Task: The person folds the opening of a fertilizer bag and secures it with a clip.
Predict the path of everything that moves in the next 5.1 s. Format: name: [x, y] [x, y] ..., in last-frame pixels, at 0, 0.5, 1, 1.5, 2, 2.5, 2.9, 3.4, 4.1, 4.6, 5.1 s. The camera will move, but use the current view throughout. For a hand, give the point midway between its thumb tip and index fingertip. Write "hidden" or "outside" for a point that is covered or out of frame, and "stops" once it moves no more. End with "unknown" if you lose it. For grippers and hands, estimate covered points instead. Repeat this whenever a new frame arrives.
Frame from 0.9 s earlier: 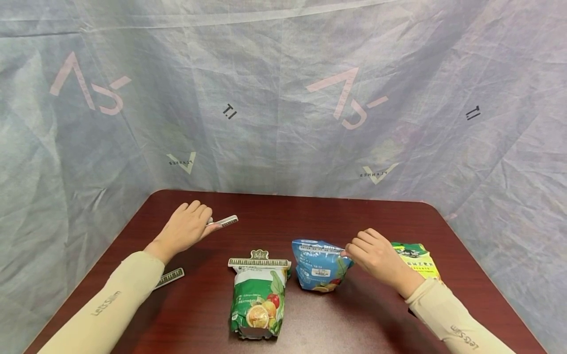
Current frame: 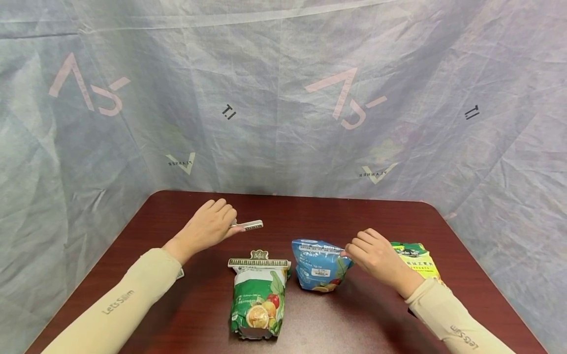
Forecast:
piano-key patterned clip: [232, 228] [242, 232] [252, 235] [263, 238] [274, 239] [289, 243] [298, 244] [308, 245] [320, 248] [328, 248] [328, 248]
left hand: [236, 224] [246, 229] [255, 233] [265, 236] [276, 240] [293, 244] [304, 244] [314, 247] [321, 248] [326, 247] [331, 247]

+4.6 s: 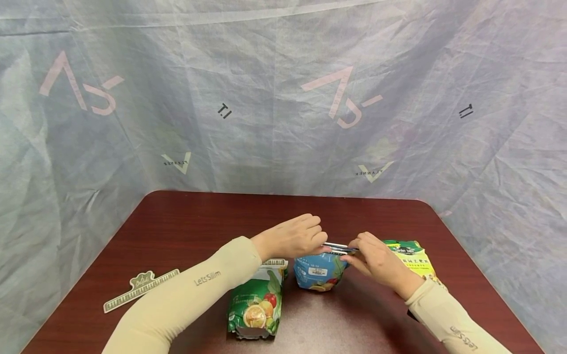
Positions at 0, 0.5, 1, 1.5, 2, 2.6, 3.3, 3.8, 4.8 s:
left hand: [322, 246] [327, 246] [329, 245] [329, 245] [331, 243] [336, 245] [336, 245] [334, 246] [313, 241]

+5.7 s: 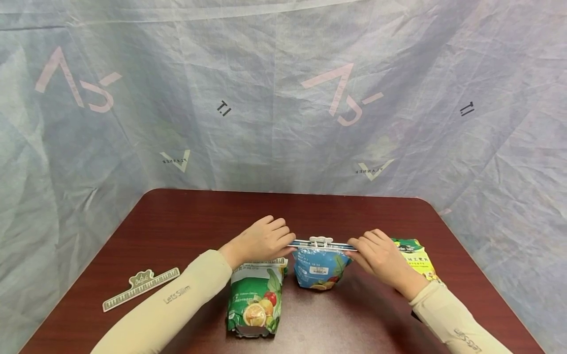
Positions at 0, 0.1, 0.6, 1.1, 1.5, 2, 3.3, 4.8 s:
blue fertilizer bag: [319, 265] [319, 266] [320, 266] [319, 266] [319, 266] [320, 267] [319, 267] [321, 280]

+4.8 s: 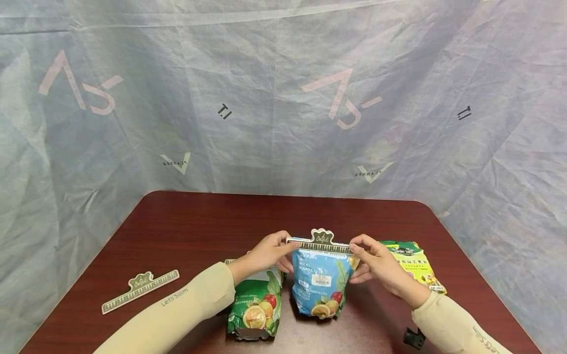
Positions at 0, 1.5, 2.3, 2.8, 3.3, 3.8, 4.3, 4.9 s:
piano-key patterned clip: [322, 244] [318, 258] [318, 265] [319, 266] stops
blue fertilizer bag: [321, 282] [322, 300] [325, 305] stops
left hand: [297, 249] [298, 257] [294, 257] [296, 258] [298, 259] [297, 259] [296, 258] [305, 263]
right hand: [351, 248] [346, 262] [344, 268] [345, 266] [346, 263] [345, 262] [345, 263] [352, 267]

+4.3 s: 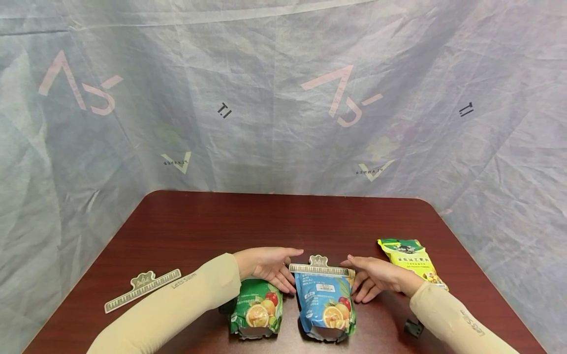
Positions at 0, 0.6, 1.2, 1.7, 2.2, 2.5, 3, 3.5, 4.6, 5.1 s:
left hand: [297, 257] [306, 261] [319, 254] [337, 249] [351, 247] [358, 244] [367, 243] [374, 243] [389, 240] [395, 239]
right hand: [346, 262] [353, 265] [354, 258] [362, 249] [371, 241] [377, 240] [383, 240] [388, 239] [404, 239] [413, 240]

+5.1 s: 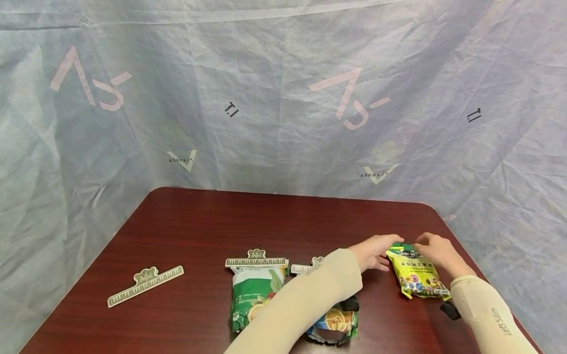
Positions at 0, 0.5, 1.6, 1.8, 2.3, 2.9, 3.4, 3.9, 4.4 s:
yellow and green fertilizer bag: [417, 271] [419, 271] [418, 271] [418, 272] [418, 271] [416, 268] [414, 267] [410, 266] [406, 267]
left hand: [399, 243] [403, 249] [406, 256] [407, 256] [408, 254] [402, 249] [398, 245] stops
right hand: [417, 244] [428, 248] [429, 259] [429, 259] [430, 257] [427, 254] [426, 254] stops

